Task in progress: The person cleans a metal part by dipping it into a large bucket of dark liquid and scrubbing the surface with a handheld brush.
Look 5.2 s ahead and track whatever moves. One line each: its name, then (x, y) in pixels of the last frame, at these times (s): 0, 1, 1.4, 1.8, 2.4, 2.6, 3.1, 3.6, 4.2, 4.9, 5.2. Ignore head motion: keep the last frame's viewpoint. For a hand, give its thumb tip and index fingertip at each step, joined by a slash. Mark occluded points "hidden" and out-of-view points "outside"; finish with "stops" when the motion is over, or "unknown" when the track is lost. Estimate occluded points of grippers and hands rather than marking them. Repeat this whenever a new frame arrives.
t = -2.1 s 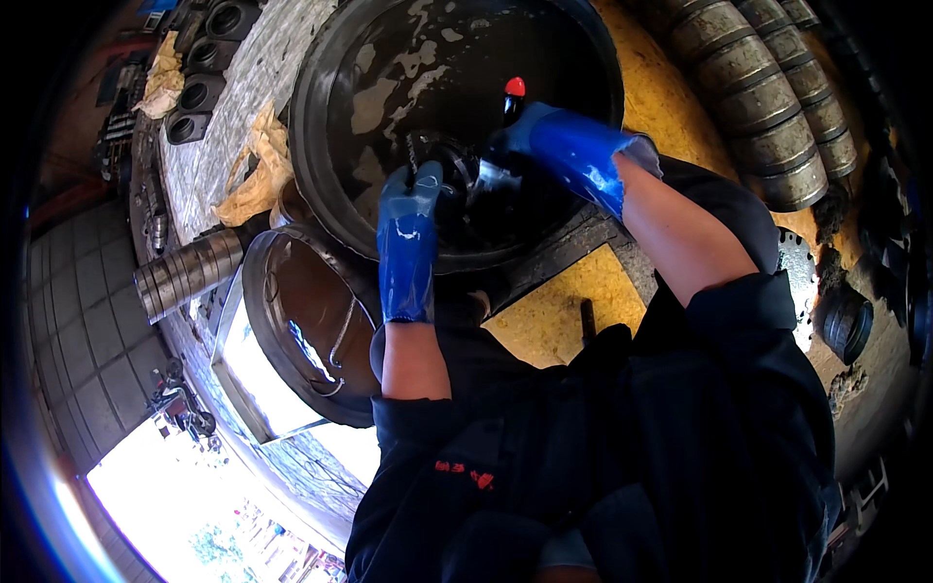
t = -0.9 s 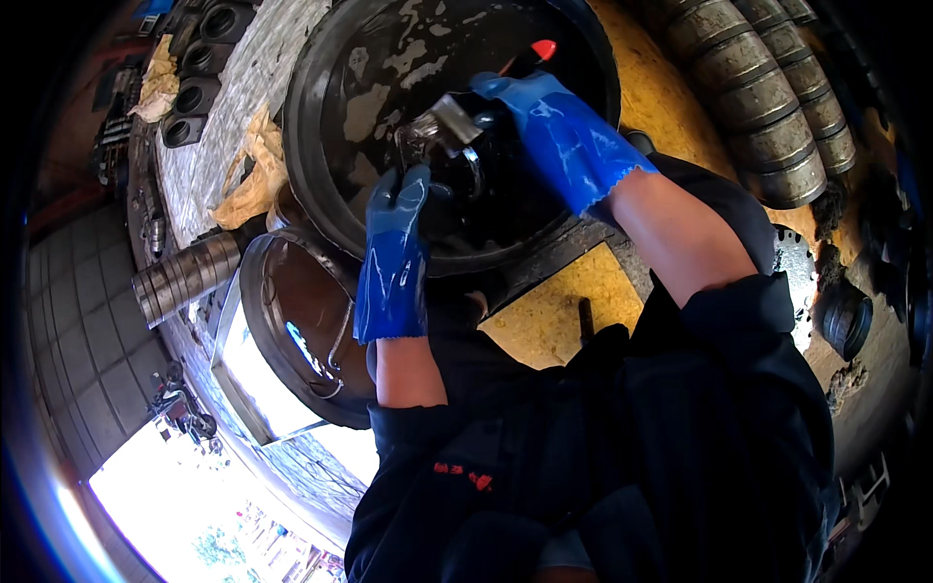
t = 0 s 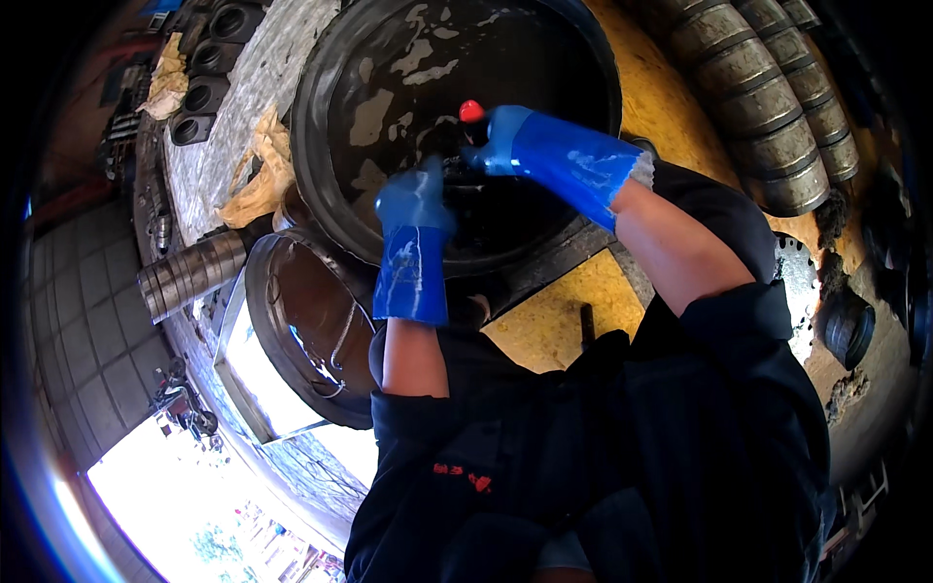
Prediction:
brush with red-tipped black handle: (472, 141) (505, 137) (464, 139) (539, 105) (453, 149) (481, 157) (523, 103) (516, 122) (521, 122) (514, 91) (526, 121)
square metal housing with round bore: (442, 157) (466, 175) (452, 190) (449, 169) (424, 176) (421, 171) (436, 166) (414, 169) (424, 170) (456, 174) (443, 173)
left hand: (443, 201)/(441, 166) (421, 211)/(416, 168) (426, 199)/(412, 163) (408, 173)/(393, 151) (392, 190)/(395, 178) (377, 192)/(384, 182) (367, 165)/(390, 160) (340, 182)/(377, 161) (359, 177)/(386, 161) (364, 172)/(396, 157) (363, 176)/(394, 163)
right hand: (466, 155)/(479, 147) (503, 151)/(515, 145) (453, 151)/(456, 150) (505, 110)/(521, 115) (435, 158)/(440, 159) (461, 175)/(468, 174) (498, 110)/(513, 112) (495, 118)/(509, 120) (495, 132)/(511, 132) (489, 90)/(498, 94) (504, 121)/(519, 121)

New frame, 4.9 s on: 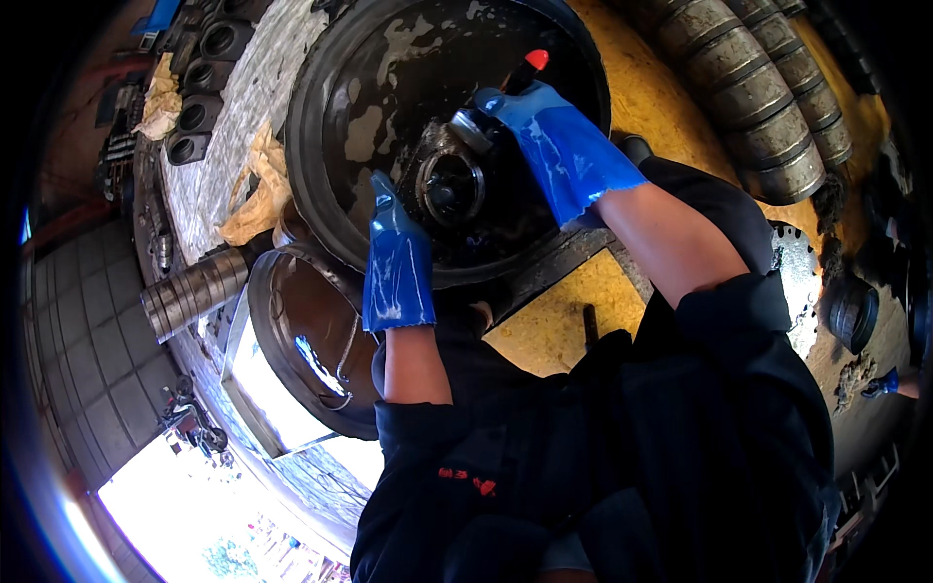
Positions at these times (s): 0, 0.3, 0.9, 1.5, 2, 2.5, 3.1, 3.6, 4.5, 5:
brush with red-tipped black handle: (501, 96) (516, 126) (476, 137) (464, 103) (510, 99) (502, 99) (479, 98) (465, 91) (456, 96) (453, 100)
square metal housing with round bore: (449, 184) (436, 182) (410, 189) (443, 186) (441, 184) (450, 203) (470, 222) (458, 222) stops
left hand: (357, 186)/(388, 170) (357, 191)/(386, 175) (329, 205)/(360, 186) (351, 181)/(390, 169) (347, 189)/(386, 178) (357, 181)/(384, 176) (394, 199)/(414, 202) (391, 204)/(405, 196) (394, 205)/(414, 195) (420, 223)/(409, 199)
right hand: (476, 97)/(486, 100) (494, 127)/(509, 126) (456, 146)/(464, 146) (445, 115)/(449, 114) (489, 109)/(505, 111) (484, 118)/(510, 108) (475, 120)/(492, 107) (473, 114)/(484, 103) (472, 119)/(478, 106) (469, 125)/(471, 114)

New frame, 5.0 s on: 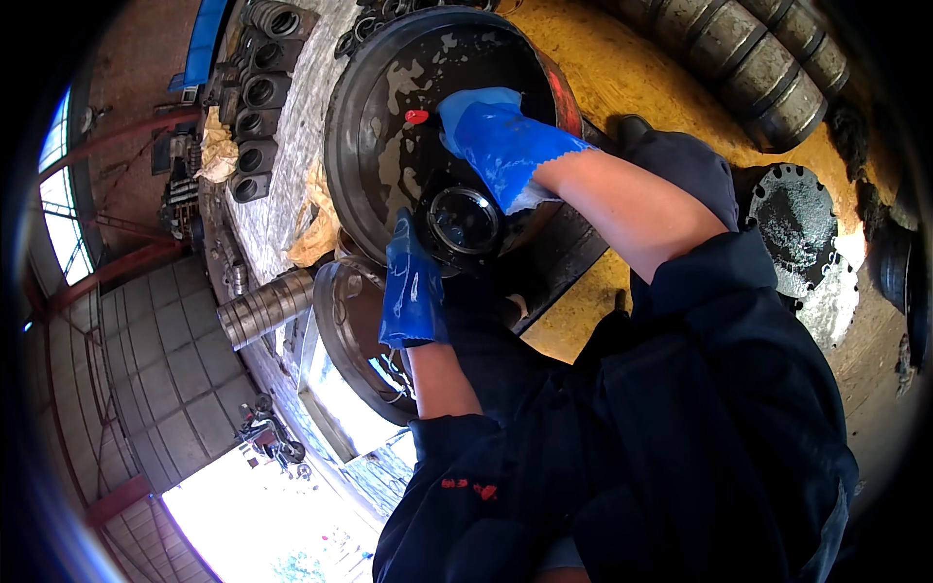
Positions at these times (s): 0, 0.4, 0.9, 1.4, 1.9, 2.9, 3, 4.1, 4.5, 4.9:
brush with red-tipped black handle: (434, 122) (431, 125) (433, 127) (433, 127) (433, 128) (433, 130) (433, 130) (431, 129) (443, 130) (463, 126)
square metal housing with round bore: (462, 220) (461, 221) (464, 221) (464, 220) (464, 219) (463, 219) (463, 219) (459, 223) (458, 225) (296, 56)
left hand: (427, 223)/(420, 206) (414, 216)/(420, 207) (403, 211)/(422, 203) (405, 230)/(425, 224) (404, 205)/(424, 201) (406, 205)/(427, 202) (405, 206)/(427, 202) (425, 227)/(411, 213) (406, 205)/(419, 204) (240, 103)/(278, 90)
right hand: (450, 139)/(454, 129) (449, 140)/(454, 128) (451, 140)/(460, 128) (452, 142)/(459, 131) (450, 140)/(455, 130) (453, 141)/(458, 132) (453, 142)/(458, 132) (453, 141)/(461, 133) (463, 138)/(463, 131) (479, 137)/(483, 133)

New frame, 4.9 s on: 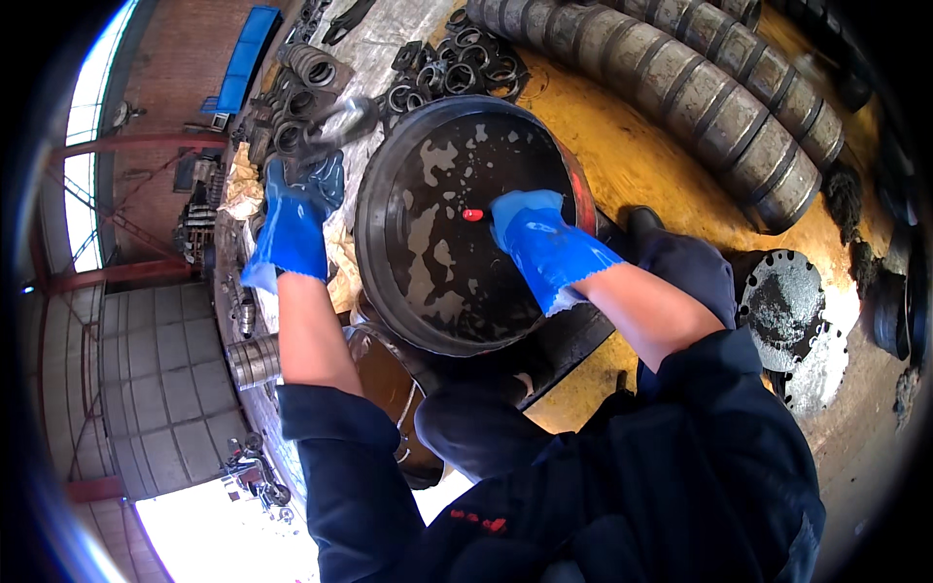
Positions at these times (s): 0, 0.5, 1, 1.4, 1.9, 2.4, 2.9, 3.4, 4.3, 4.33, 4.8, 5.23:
brush with red-tipped black handle: (488, 217) (491, 210) (516, 152) (522, 140) (511, 137) (502, 145) (498, 151) (493, 152) (476, 161) (484, 156) (480, 195) (486, 213)
square metal housing with round bore: hidden hidden hidden hidden hidden hidden hidden hidden hidden hidden (486, 310) (470, 285)
left hand: (283, 161)/(319, 156) (453, 252)/(466, 258) (493, 235)/(477, 230) (510, 203)/(507, 192) (540, 257)/(528, 243) (480, 277)/(478, 266) (496, 286)/(492, 279) (488, 270)/(487, 268) (520, 284)/(513, 280) (523, 282)/(514, 277) (472, 250)/(475, 254) (422, 272)/(446, 267)
right hand: (502, 230)/(506, 224) (499, 214)/(503, 208) (498, 156)/(508, 157) (500, 154)/(512, 156) (493, 146)/(500, 150) (486, 138)/(491, 145) (482, 149)/(490, 156) (478, 155)/(490, 155) (467, 167)/(481, 172) (469, 168)/(483, 171) (477, 207)/(488, 204) (484, 229)/(488, 228)

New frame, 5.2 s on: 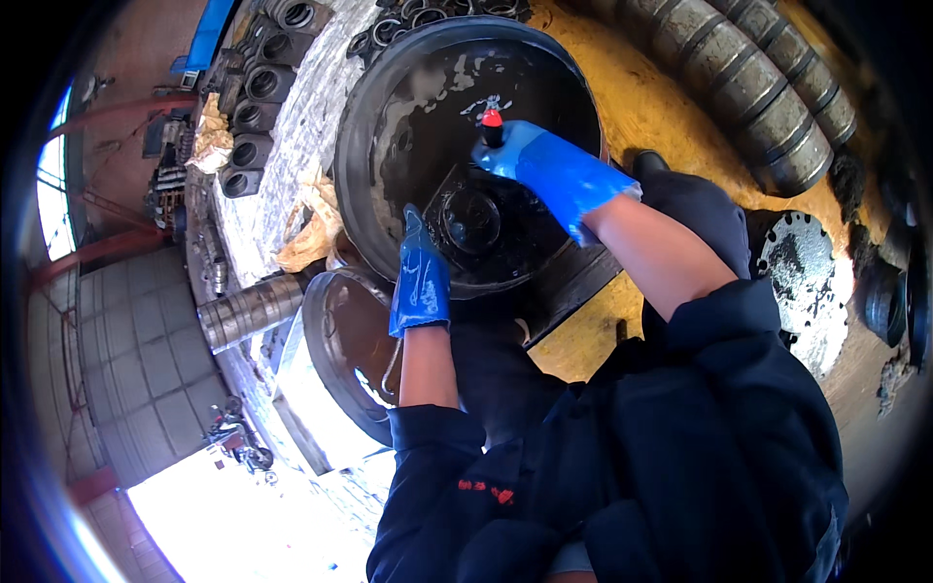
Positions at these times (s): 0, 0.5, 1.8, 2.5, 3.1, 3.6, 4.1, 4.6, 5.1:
brush with red-tipped black handle: (491, 140) (507, 134) (504, 221) (473, 182) (510, 167) (498, 211) (474, 197) (497, 147) (481, 161)
left hand: (414, 206)/(440, 201) (439, 219)/(428, 200) (440, 225)/(430, 212) (441, 238)/(428, 213) (427, 230)/(417, 210) (442, 230)/(428, 209) (438, 232)/(429, 207) (434, 235)/(426, 206) (430, 230)/(416, 210)
right hand: (489, 158)/(492, 157) (485, 142)/(492, 142) (499, 232)/(505, 226) (459, 194)/(475, 197) (495, 181)/(508, 178) (485, 222)/(495, 221) (460, 209)/(473, 204) (481, 157)/(486, 159) (472, 163)/(481, 168)

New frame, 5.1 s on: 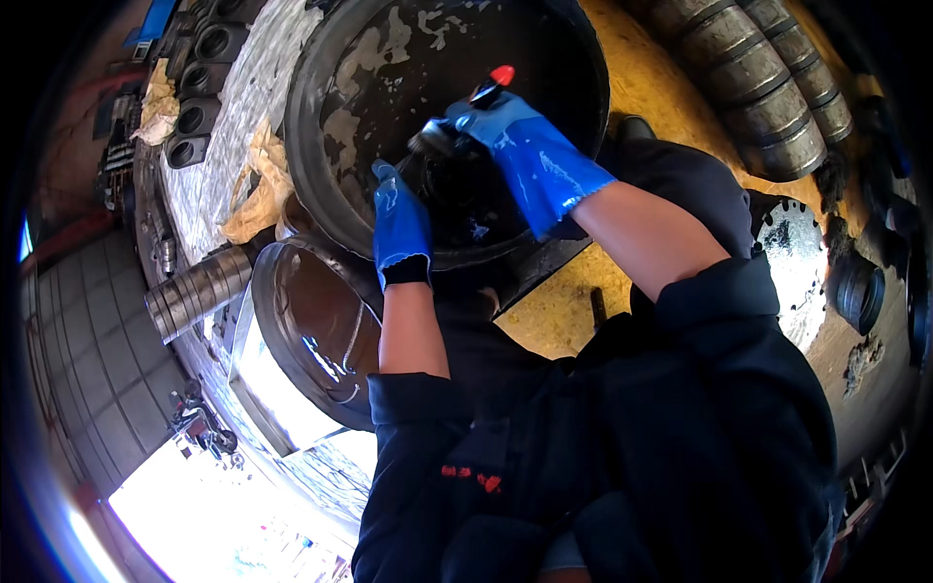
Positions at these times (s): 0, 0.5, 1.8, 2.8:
brush with red-tipped black handle: (461, 112) (485, 115) (469, 90) (458, 132)
square metal housing with round bore: (443, 175) (443, 174) (445, 161) (408, 172)
left hand: (397, 189)/(381, 167) (404, 202)/(393, 165) (404, 179)/(389, 154) (388, 207)/(353, 186)
right hand: (451, 114)/(459, 120) (470, 110)/(477, 116) (454, 92)/(465, 97) (437, 138)/(452, 138)

